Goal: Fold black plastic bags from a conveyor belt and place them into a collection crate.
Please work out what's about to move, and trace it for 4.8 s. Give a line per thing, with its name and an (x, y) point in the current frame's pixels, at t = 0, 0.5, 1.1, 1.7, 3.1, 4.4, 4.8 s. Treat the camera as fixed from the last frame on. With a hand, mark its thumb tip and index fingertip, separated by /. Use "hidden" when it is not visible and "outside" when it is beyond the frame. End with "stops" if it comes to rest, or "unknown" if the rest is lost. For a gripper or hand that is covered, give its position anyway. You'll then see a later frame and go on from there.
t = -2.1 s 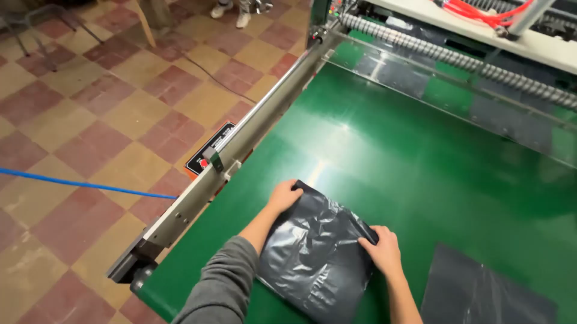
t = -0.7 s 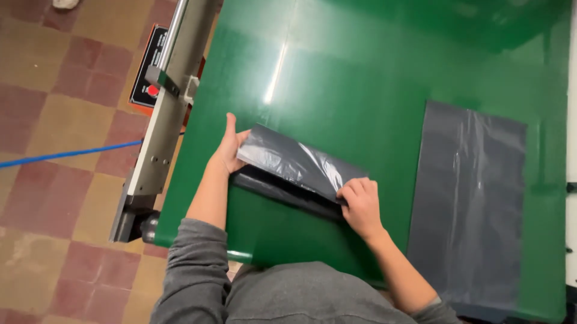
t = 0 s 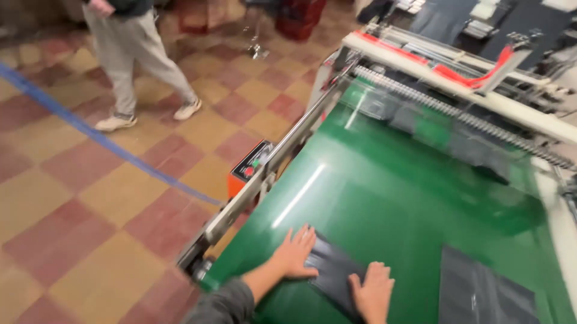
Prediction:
black plastic bag: (335, 273) (331, 279) (314, 305) (291, 272) stops
black plastic bag: (482, 293) (482, 293) (482, 293) (482, 293) (444, 287) outside outside
left hand: (314, 270)/(311, 233) (299, 309)/(300, 299) (305, 271)/(295, 269) outside (414, 253)/(408, 235) outside outside/(416, 311)
right hand: (353, 274)/(377, 260) (302, 308)/(305, 289) outside outside (466, 293)/(474, 281) outside outside

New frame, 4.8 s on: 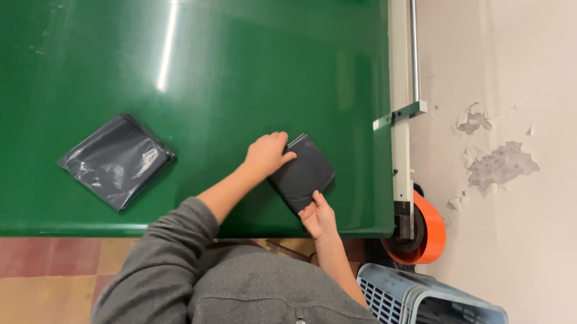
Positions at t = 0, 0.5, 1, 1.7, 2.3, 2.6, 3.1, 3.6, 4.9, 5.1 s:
black plastic bag: (118, 162) (118, 162) (150, 201) outside outside hidden hidden hidden hidden hidden
black plastic bag: (303, 173) (230, 184) (163, 185) outside outside hidden hidden hidden hidden hidden
black plastic bag: hidden hidden hidden hidden hidden (2, 220) (8, 218) (29, 215) (72, 141) (89, 158)
left hand: (294, 156)/(282, 142) (187, 189)/(182, 178) (146, 167)/(132, 153) outside outside outside outside outside outside/(69, 106) outside/(41, 119)
right hand: (316, 191)/(309, 185) (246, 194)/(250, 174) (167, 199)/(178, 192) outside outside outside (97, 322)/(72, 301) (126, 306)/(125, 296) (144, 130)/(138, 122) (146, 192)/(136, 187)

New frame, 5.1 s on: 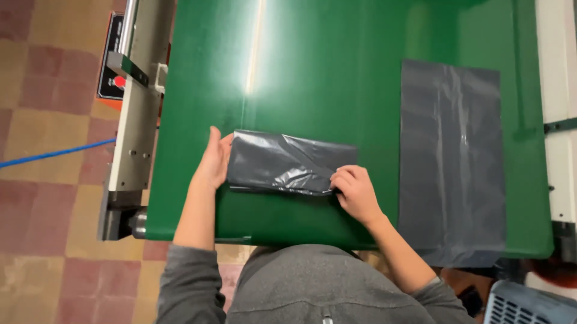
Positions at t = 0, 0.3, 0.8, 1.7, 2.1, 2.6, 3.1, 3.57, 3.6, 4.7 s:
black plastic bag: (293, 164) (296, 174) (308, 196) (284, 200) stops
black plastic bag: (452, 162) (452, 162) (452, 162) (442, 177) (429, 192) (393, 159) (398, 170) (405, 199) (406, 199) (445, 229)
left hand: (213, 132)/(240, 136) (252, 197)/(250, 183) (298, 200)/(294, 205) (388, 276)/(424, 267) (428, 286)/(437, 277) (379, 110)/(368, 110) (382, 152)/(388, 153) (388, 210)/(379, 182) (389, 221)/(386, 192) (446, 225)/(436, 218)
right hand: (339, 190)/(335, 186) (337, 197)/(331, 190) (300, 233)/(291, 221) (410, 278)/(405, 261) (500, 290)/(517, 275) (462, 129)/(470, 126) (466, 138)/(472, 127) (465, 238)/(463, 230) (464, 239)/(463, 231) (452, 257)/(450, 250)

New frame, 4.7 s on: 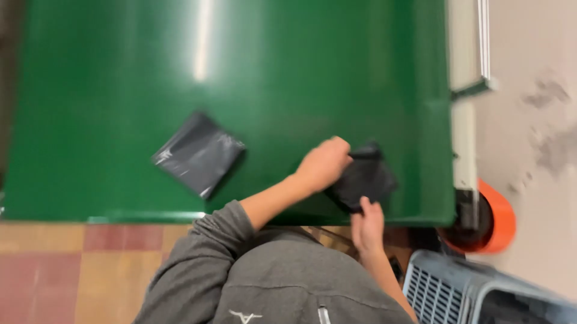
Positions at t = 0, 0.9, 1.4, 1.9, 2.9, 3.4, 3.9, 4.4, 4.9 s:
black plastic bag: (199, 155) (214, 150) (297, 236) outside hidden hidden hidden hidden hidden
black plastic bag: (363, 178) (215, 141) (308, 245) outside hidden hidden hidden hidden hidden
black plastic bag: hidden hidden hidden hidden hidden outside outside (65, 104) (85, 131)
left hand: (349, 160)/(341, 154) (210, 121)/(192, 108) (303, 236)/(309, 217) outside outside (238, 243)/(235, 212) (143, 202)/(127, 169) (125, 205)/(114, 176) (102, 206)/(100, 200)
right hand: (362, 197)/(362, 191) (223, 156)/(244, 149) (304, 249)/(328, 227) outside outside (249, 262)/(258, 250) (189, 188)/(191, 160) (193, 193)/(193, 169) (204, 198)/(205, 192)

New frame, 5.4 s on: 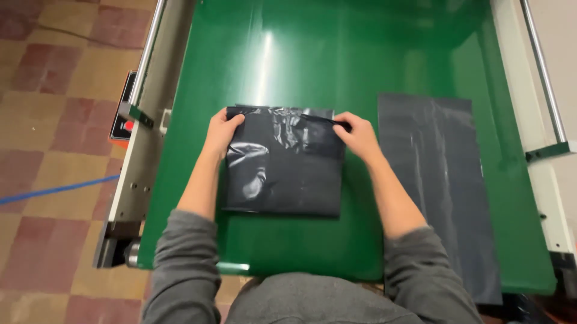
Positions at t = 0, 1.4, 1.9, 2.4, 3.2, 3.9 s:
black plastic bag: (285, 162) (293, 186) (310, 196) (303, 209) stops
black plastic bag: (437, 193) (437, 193) (437, 193) (445, 209) (426, 201) (407, 190)
left hand: (243, 119)/(244, 114) (255, 223)/(255, 218) (292, 176)/(282, 181) (375, 274)/(370, 260) (409, 175)/(403, 178) (409, 168)/(401, 164)
right hand: (335, 127)/(335, 120) (284, 228)/(275, 212) (323, 210)/(322, 210) outside/(433, 290) (522, 195)/(527, 188) (446, 145)/(445, 133)

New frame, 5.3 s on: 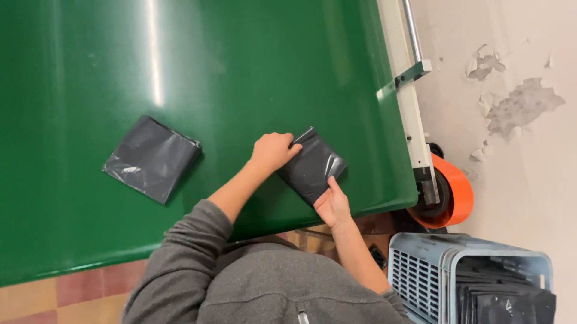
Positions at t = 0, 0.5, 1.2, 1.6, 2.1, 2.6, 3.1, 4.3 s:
black plastic bag: (151, 159) (151, 159) (174, 172) (179, 208) outside outside outside hidden
black plastic bag: (312, 167) (275, 180) (179, 164) (184, 207) outside outside outside hidden
left hand: (301, 148)/(288, 146) (234, 193)/(229, 184) (155, 146)/(143, 140) (177, 181)/(175, 164) outside outside outside outside/(118, 323)
right hand: (330, 175)/(315, 170) (284, 187)/(290, 168) (194, 170)/(202, 158) (188, 216)/(218, 187) outside outside outside (194, 298)/(185, 290)

